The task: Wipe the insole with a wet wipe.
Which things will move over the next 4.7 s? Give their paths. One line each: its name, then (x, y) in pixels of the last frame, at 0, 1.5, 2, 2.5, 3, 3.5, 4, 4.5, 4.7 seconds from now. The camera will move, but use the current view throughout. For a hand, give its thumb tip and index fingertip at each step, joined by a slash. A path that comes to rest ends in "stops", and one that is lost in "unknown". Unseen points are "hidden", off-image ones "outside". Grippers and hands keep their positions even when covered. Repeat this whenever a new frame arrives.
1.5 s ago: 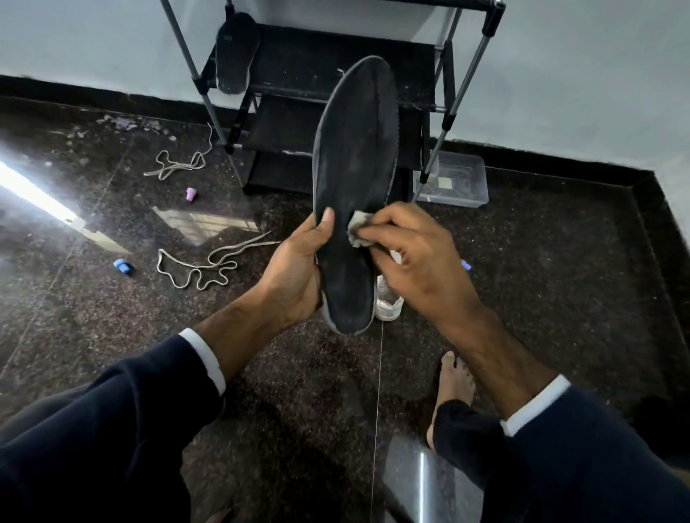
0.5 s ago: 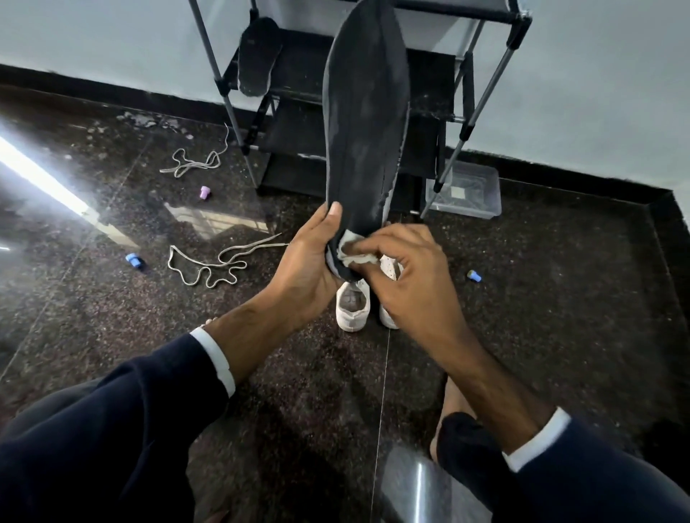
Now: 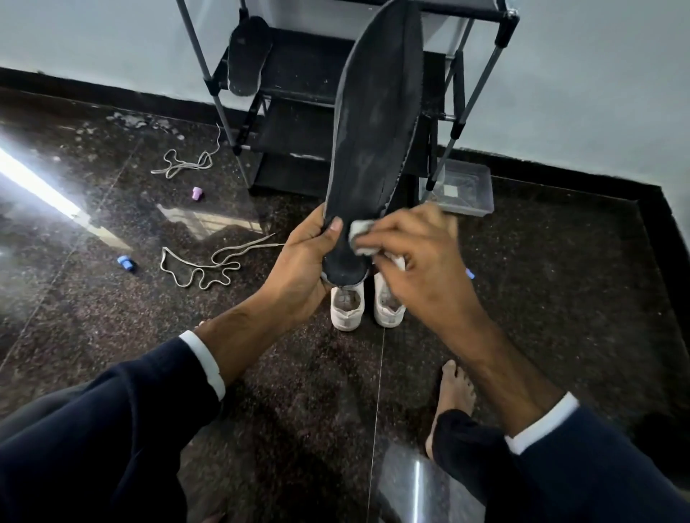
black insole with grey underside: (372, 151) (387, 238) (352, 271) (349, 289) (356, 295) (364, 307) (363, 312) stops
crumpled white wet wipe: (363, 236) (407, 236) (385, 240) (385, 231) (378, 225) (386, 223) (390, 219) (388, 221) (404, 213)
left hand: (339, 223)/(356, 207) (328, 287)/(388, 243) (346, 226)/(352, 215) (363, 256)/(362, 222) (369, 271)/(368, 226) (376, 274)/(381, 226) (377, 285)/(385, 228) (376, 290)/(383, 230) (375, 295)/(385, 233)
right hand: (369, 255)/(359, 238) (414, 237)/(408, 234) (394, 238)/(383, 229) (399, 226)/(397, 215) (382, 236)/(382, 218) (401, 224)/(393, 211) (404, 221)/(398, 208) (400, 224)/(395, 211) (414, 217)/(408, 205)

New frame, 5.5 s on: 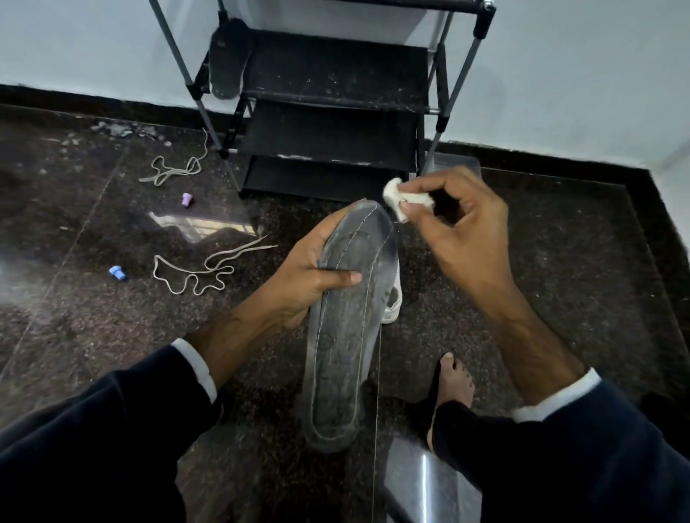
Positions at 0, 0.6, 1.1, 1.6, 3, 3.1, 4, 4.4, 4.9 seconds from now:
black insole with grey underside: (347, 321) (343, 325) (346, 335) (345, 320) (332, 297) (336, 299) (352, 281) (363, 259) (352, 272)
crumpled white wet wipe: (403, 198) (391, 207) (378, 209) (383, 211) (367, 264) (373, 255) (391, 212) (408, 203) (338, 256)
left hand: (362, 283)/(362, 217) (360, 285)/(363, 216) (367, 290)/(369, 222) (360, 282)/(361, 211) (341, 260)/(336, 198) (345, 262)/(342, 201) (352, 257)/(342, 209) (363, 286)/(363, 213) (353, 283)/(362, 216)
right hand: (409, 203)/(408, 186) (401, 213)/(397, 198) (388, 215)/(385, 200) (394, 215)/(390, 203) (378, 275)/(367, 265) (381, 263)/(372, 249) (392, 216)/(391, 203) (409, 207)/(408, 194) (348, 267)/(337, 252)

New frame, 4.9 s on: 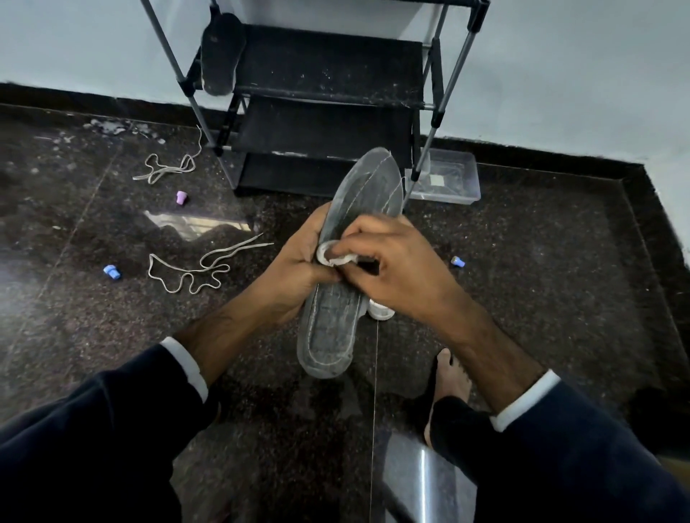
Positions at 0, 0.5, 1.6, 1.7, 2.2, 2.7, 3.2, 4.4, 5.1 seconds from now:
black insole with grey underside: (347, 270) (356, 279) (351, 283) (351, 286) (349, 284) (344, 293) (342, 285) (331, 236) (337, 228)
crumpled white wet wipe: (332, 253) (361, 220) (364, 215) (376, 207) (341, 247) (361, 226) (363, 222) (343, 239) (393, 196)
left hand: (348, 281)/(356, 213) (364, 292)/(373, 230) (360, 294)/(370, 229) (360, 297)/(371, 231) (358, 294)/(366, 238) (358, 298)/(365, 241) (356, 289)/(361, 227) (340, 258)/(330, 195) (334, 255)/(327, 193)
right hand: (343, 264)/(331, 249) (371, 227)/(364, 212) (375, 227)/(360, 215) (381, 219)/(373, 202) (355, 253)/(341, 244) (375, 231)/(358, 230) (375, 228)/(359, 223) (366, 251)/(345, 237) (403, 208)/(398, 191)

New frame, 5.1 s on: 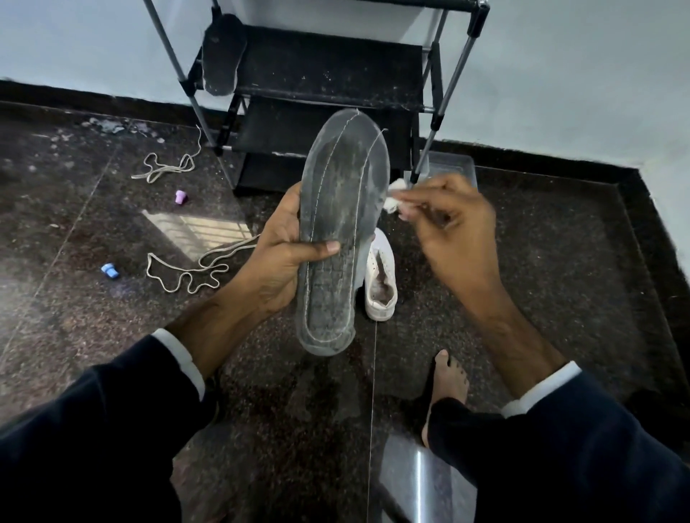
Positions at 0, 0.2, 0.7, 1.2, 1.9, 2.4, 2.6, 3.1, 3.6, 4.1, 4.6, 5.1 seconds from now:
black insole with grey underside: (339, 229) (333, 233) (335, 231) (371, 221) (358, 204) (364, 217) (376, 239) (358, 222) (351, 200) (337, 192) (339, 189) (356, 197)
crumpled white wet wipe: (395, 197) (405, 199) (407, 196) (415, 186) (321, 241) (331, 234) (379, 198) (381, 195) (349, 217) (336, 229) (342, 234) (303, 262)
left hand: (336, 254)/(329, 193) (332, 254)/(325, 191) (335, 254)/(328, 190) (373, 279)/(369, 230) (339, 277)/(354, 209) (344, 285)/(362, 222) (355, 297)/(375, 228) (347, 281)/(361, 208) (333, 266)/(345, 194) (314, 253)/(329, 184) (313, 253)/(330, 187) (314, 205)/(348, 199)
right hand: (404, 209)/(399, 192) (406, 201)/(404, 183) (407, 200)/(408, 186) (412, 196)/(417, 183) (337, 255)/(326, 237) (347, 251)/(335, 234) (394, 207)/(384, 194) (391, 214)/(384, 196) (363, 242)/(349, 220) (354, 245)/(337, 227) (360, 243)/(343, 230) (325, 277)/(308, 264)

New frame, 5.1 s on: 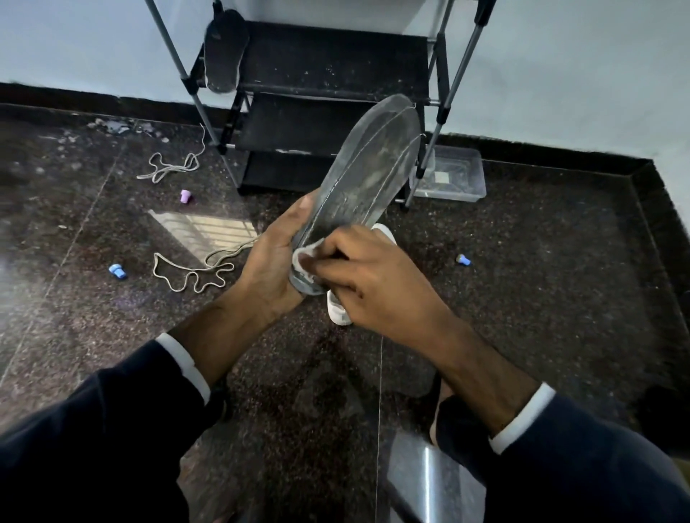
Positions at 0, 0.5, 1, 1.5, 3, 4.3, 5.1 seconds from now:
black insole with grey underside: (360, 194) (366, 199) (370, 205) (341, 196) (325, 163) (360, 210) (366, 217)
crumpled white wet wipe: (306, 261) (312, 249) (307, 263) (316, 277) (328, 229) (377, 191) (352, 213)
left hand: (317, 203)/(352, 196) (295, 185)/(360, 195) (300, 187)/(362, 201) (315, 202)/(337, 186) (301, 196)/(314, 169) (353, 262)/(360, 196) (354, 271)/(365, 206)
right hand: (329, 276)/(312, 263) (332, 261)/(314, 244) (332, 277)/(310, 265) (347, 284)/(320, 282) (355, 253)/(329, 225) (396, 209)/(374, 186) (372, 224)/(348, 208)

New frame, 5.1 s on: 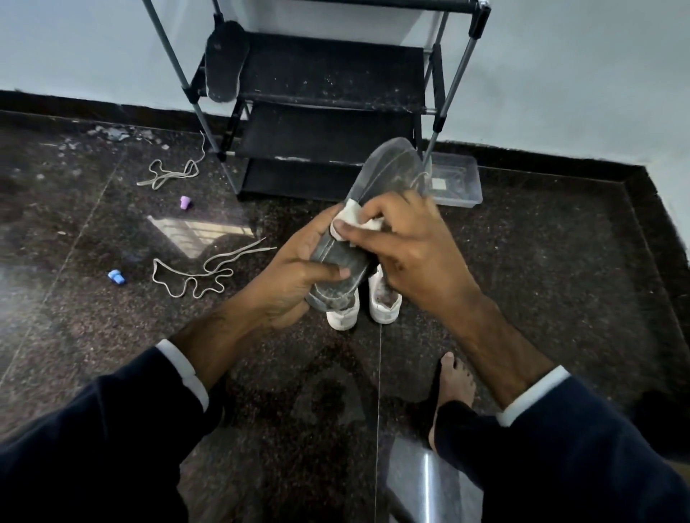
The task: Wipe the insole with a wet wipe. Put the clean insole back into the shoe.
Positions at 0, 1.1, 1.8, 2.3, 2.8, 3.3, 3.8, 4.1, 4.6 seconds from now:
black insole with grey underside: (364, 224) (369, 197) (319, 196) (273, 88) (262, 66) (260, 64) (272, 70) stops
crumpled white wet wipe: (350, 220) (387, 211) (343, 174) (288, 72) (276, 50) (280, 48) (360, 123) (473, 144) (558, 135)
left hand: (352, 277)/(363, 213) (334, 269)/(360, 221) (297, 225)/(294, 176) (268, 130)/(260, 122) (252, 101)/(241, 96) (252, 98)/(232, 93) (351, 122)/(352, 126) (469, 134)/(465, 135) (548, 130)/(535, 129)
right hand: (370, 231)/(347, 215) (391, 216)/(382, 212) (350, 176)/(345, 173) (294, 76)/(290, 72) (276, 50)/(278, 50) (283, 49)/(279, 48) (363, 122)/(365, 120) (483, 143)/(481, 141) (572, 134)/(569, 129)

